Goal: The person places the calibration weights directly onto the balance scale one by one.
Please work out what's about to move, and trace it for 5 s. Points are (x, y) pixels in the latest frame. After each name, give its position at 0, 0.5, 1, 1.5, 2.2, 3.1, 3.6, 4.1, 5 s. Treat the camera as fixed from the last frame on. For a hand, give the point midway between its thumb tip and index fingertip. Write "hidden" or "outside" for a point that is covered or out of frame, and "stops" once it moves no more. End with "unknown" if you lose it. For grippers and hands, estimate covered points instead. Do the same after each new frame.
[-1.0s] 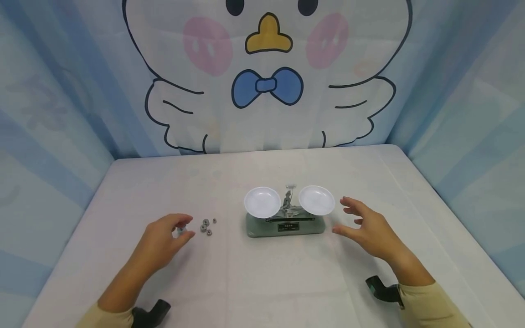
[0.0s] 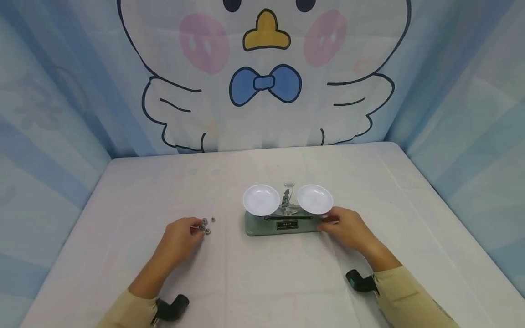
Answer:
medium steel calibration weight: (201, 227) (201, 226) (202, 227) (202, 224) (223, 211) (248, 193) (253, 192) (259, 192) (259, 196)
left hand: (205, 229) (206, 228) (206, 228) (205, 226) (225, 210) (253, 194) (256, 192) (262, 193) (263, 196)

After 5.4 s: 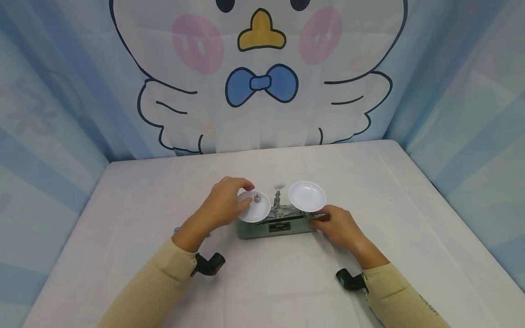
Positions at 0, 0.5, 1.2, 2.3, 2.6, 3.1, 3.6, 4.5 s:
medium steel calibration weight: (203, 223) (203, 223) (203, 223) (203, 216) (211, 210) (235, 205) (254, 204) (260, 204)
left hand: (254, 194) (222, 200) (207, 218) (208, 215) (216, 210) (239, 207) (257, 207) (264, 207)

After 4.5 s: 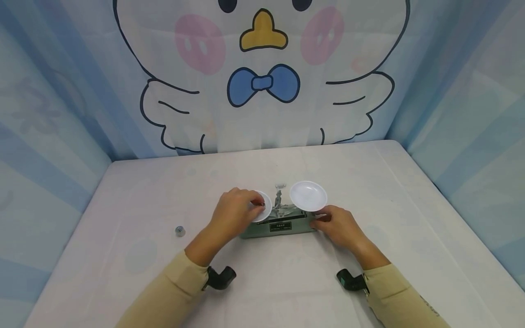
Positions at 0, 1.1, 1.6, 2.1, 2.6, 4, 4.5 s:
tiny steel calibration weight: hidden hidden hidden hidden (213, 220) (222, 207) (243, 201)
left hand: (265, 207) (257, 201) (228, 205) (217, 215) (217, 216) (227, 208) (246, 203)

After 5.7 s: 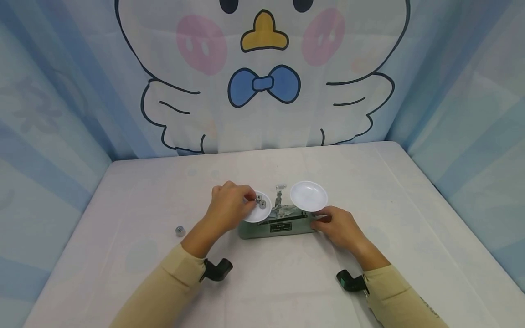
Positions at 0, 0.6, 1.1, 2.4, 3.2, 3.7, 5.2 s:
small steel calibration weight: (208, 234) (208, 234) (208, 234) (208, 232) (233, 209) (251, 204) (249, 206)
left hand: (257, 202) (243, 201) (221, 218) (213, 235) (236, 211) (253, 207) (251, 208)

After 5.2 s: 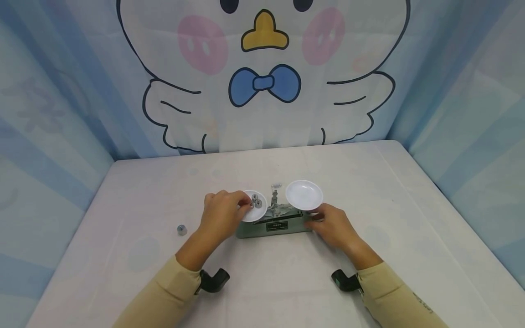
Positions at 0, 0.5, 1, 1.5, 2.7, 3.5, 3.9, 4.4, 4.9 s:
large steel calibration weight: (181, 230) (181, 230) hidden hidden (184, 227) (221, 203) (252, 187) (291, 185) (305, 186)
left hand: (252, 206) (249, 206) (221, 209) (193, 219) (191, 228) (225, 204) (258, 189) (295, 185) (309, 187)

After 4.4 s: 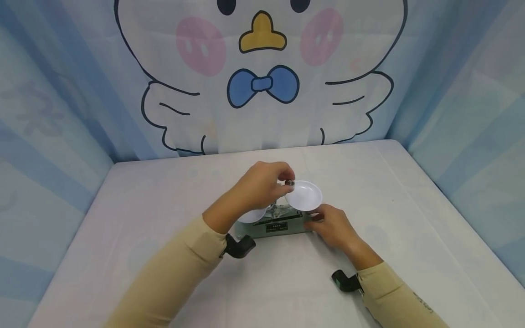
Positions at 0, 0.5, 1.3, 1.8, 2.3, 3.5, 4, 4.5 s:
large steel calibration weight: (290, 185) (304, 187) (303, 190) stops
left hand: (294, 186) (308, 187) (308, 190) (307, 187) (308, 188) stops

